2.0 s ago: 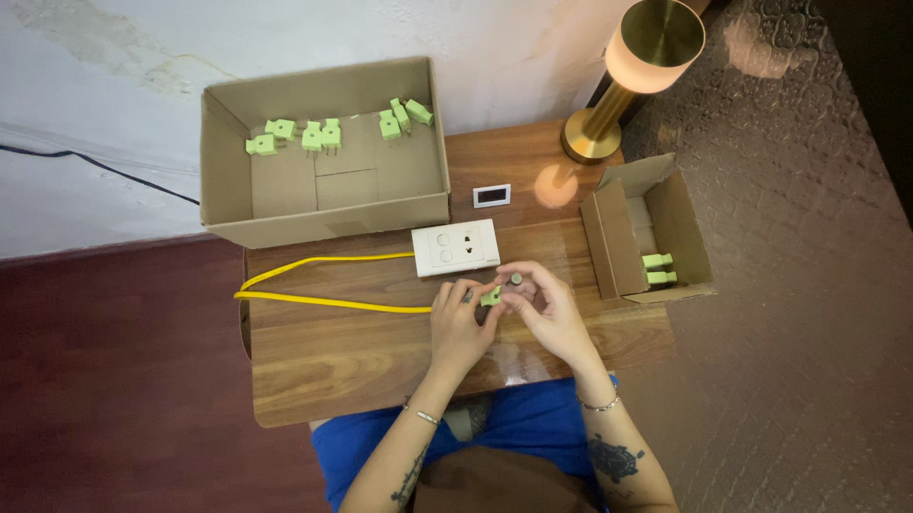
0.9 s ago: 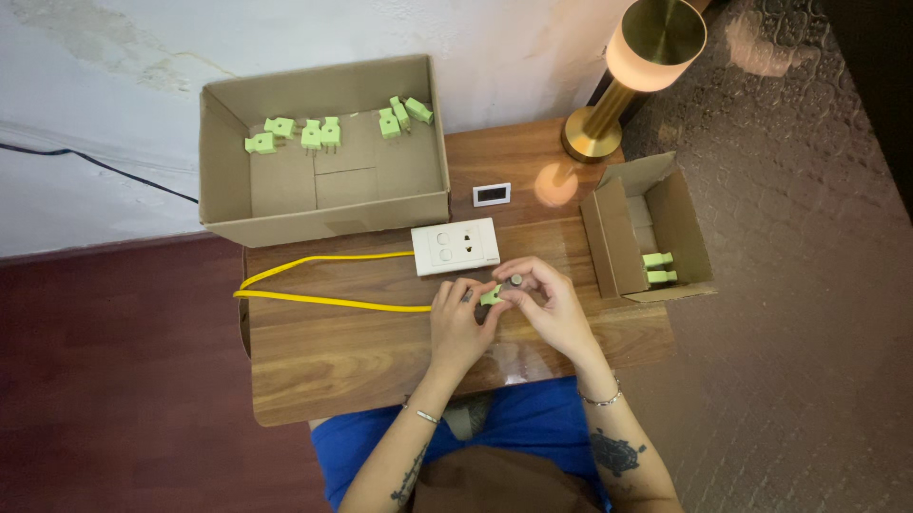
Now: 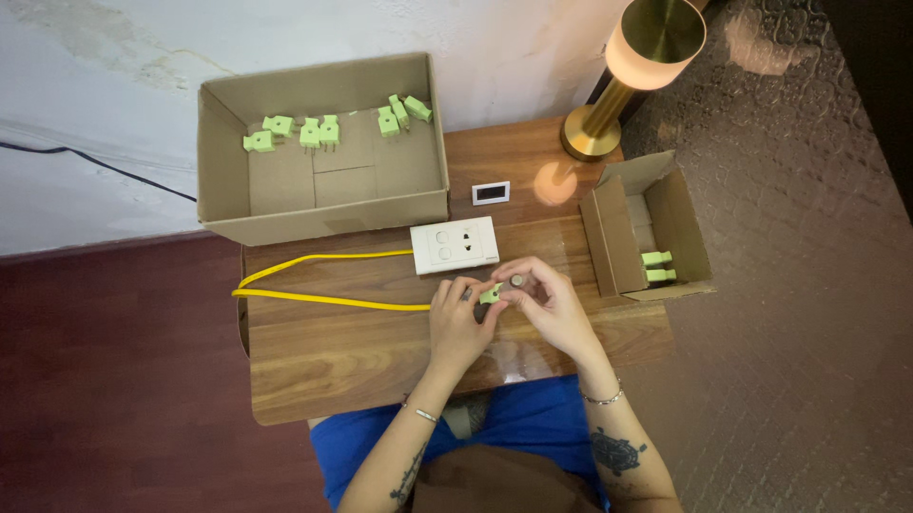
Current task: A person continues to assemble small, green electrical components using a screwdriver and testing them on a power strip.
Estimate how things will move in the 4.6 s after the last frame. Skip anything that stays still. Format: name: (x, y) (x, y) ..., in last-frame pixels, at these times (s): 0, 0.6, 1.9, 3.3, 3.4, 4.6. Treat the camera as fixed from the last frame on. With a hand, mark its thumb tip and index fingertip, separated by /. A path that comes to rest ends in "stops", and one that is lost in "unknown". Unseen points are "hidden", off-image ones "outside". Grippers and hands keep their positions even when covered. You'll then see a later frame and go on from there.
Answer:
clear-handled tester screwdriver: (511, 284) (511, 283) (511, 277) (559, 280) (554, 274) (561, 258)
right hand: (498, 292)/(498, 276) (498, 295)/(500, 273) (513, 284)/(506, 248) (562, 284)/(567, 277) (557, 286)/(564, 286) (531, 276)/(523, 272)

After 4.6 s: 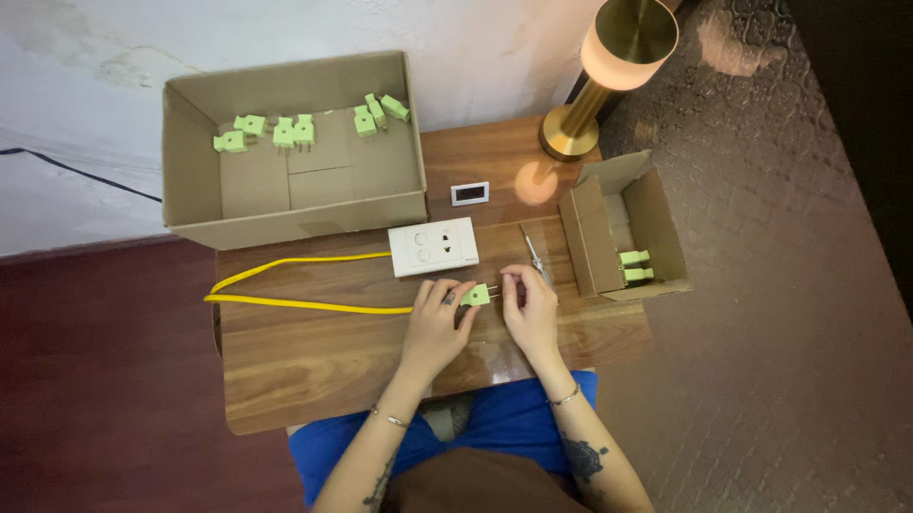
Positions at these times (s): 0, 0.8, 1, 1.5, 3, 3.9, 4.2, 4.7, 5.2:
green plug cover: (476, 295) (474, 313) (475, 305) (471, 303) (498, 276) (486, 280) stops
green plug base: (476, 298) (474, 316) (475, 308) stops
metal plug prong: (494, 286) (489, 306) stops
metal plug prong: (495, 295) (491, 314) stops
left hand: (476, 309)/(474, 288) (472, 329)/(472, 304) (471, 321)/(473, 296) (450, 316)/(448, 304) stops
right hand: (508, 277)/(501, 274) (501, 284)/(495, 280) (488, 297)/(484, 288) (477, 305)/(477, 295) (499, 289)/(505, 269) (496, 286)/(485, 276) (497, 285)/(485, 274) (501, 285)/(485, 272) (502, 291)/(493, 286)

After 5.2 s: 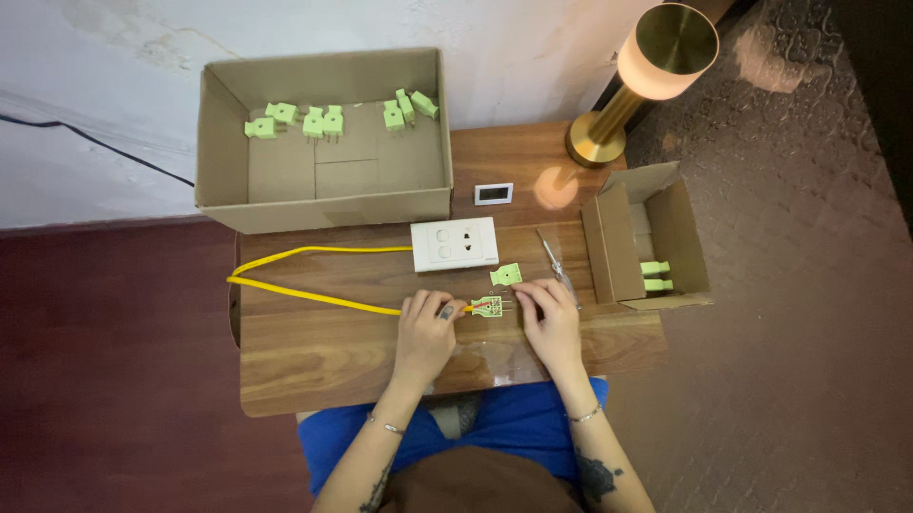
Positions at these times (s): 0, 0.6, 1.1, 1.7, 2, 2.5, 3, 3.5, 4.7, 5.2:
left hand: (465, 310)/(462, 307) (465, 309)/(463, 309) (463, 308)/(463, 310) (464, 308)/(463, 310) (462, 309)/(463, 309) (462, 308)/(463, 308) (462, 307)/(463, 309) (464, 308)/(463, 308) (461, 282)/(461, 285) (452, 287)/(453, 285)
right hand: (520, 293)/(511, 288) (514, 304)/(511, 302) (514, 301)/(512, 300) (527, 294)/(525, 289) (506, 310)/(506, 303) (506, 317)/(506, 310) (512, 309)/(511, 307) (519, 304)/(516, 300) (496, 316)/(500, 299) (497, 316)/(500, 298)

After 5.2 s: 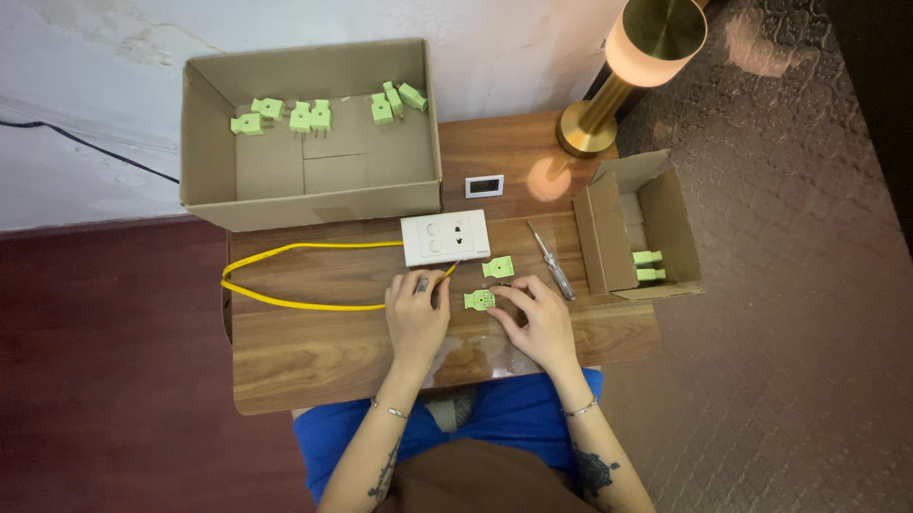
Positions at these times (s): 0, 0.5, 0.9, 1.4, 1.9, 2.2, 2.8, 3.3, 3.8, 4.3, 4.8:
left hand: (444, 281)/(444, 279) (485, 310)/(478, 290) stops
right hand: (489, 308)/(492, 290) (509, 294)/(508, 290) (513, 295)/(511, 292) (501, 306)/(500, 304) (498, 306)/(499, 306) (499, 305)/(499, 305) (505, 296)/(501, 295) (515, 287)/(514, 286) (503, 295)/(500, 295) stops

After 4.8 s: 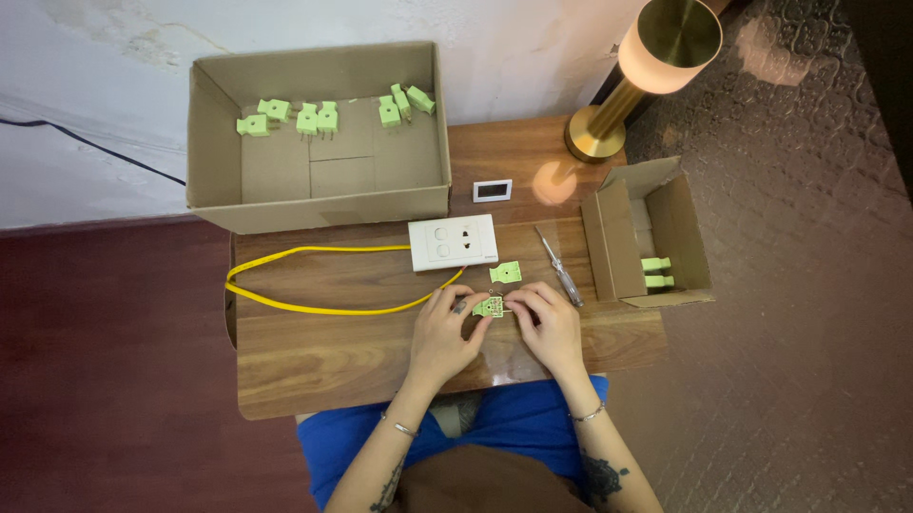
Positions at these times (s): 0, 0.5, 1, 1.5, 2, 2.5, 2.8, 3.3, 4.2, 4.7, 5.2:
green plug cover: (506, 272) (506, 272) (507, 273) (516, 271) (515, 270) (500, 299) (491, 306) stops
left hand: (490, 319)/(488, 299) (489, 319)/(488, 299) (490, 319)/(487, 299) (489, 319)/(487, 299) (489, 319)/(486, 299) (487, 321)/(486, 288) (480, 322)/(483, 282) (481, 324)/(486, 295) (489, 321)/(484, 301) (491, 322)/(489, 309) (471, 312)/(488, 298)
right hand: (509, 302)/(505, 302) (527, 291)/(521, 285) (516, 286)/(508, 269) (532, 277)/(523, 264) (517, 285)/(524, 264) (505, 314)/(507, 291) (499, 319)/(497, 297) (497, 322)/(495, 299) (497, 322)/(495, 302) (502, 322)/(502, 312) (502, 318)/(503, 314)

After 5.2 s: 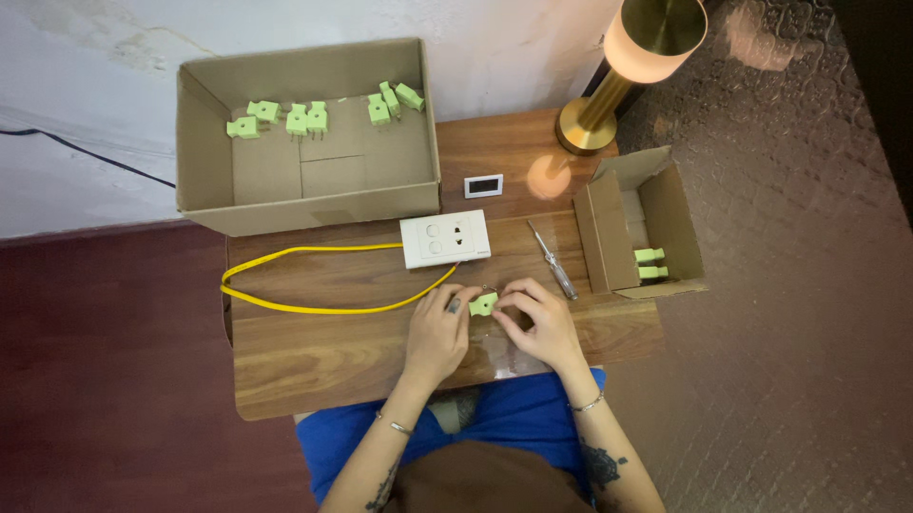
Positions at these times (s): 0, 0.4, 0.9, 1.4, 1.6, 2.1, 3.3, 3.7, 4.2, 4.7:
left hand: (464, 308)/(480, 293) (460, 309)/(477, 293) (464, 298)/(465, 291) (465, 297)/(461, 293) (461, 298)/(458, 294) (479, 309)/(480, 305) (482, 315)/(486, 301) (476, 314)/(485, 298) (470, 314)/(482, 304) (472, 310)/(477, 293)
right hand: (496, 313)/(496, 309) (494, 314)/(495, 308) (492, 313)/(495, 308) (491, 314)/(495, 308) (493, 314)/(496, 308) (492, 315)/(492, 308) (493, 313)/(493, 308) (493, 315)/(493, 306) (493, 319)/(498, 294) (509, 298)/(503, 284)

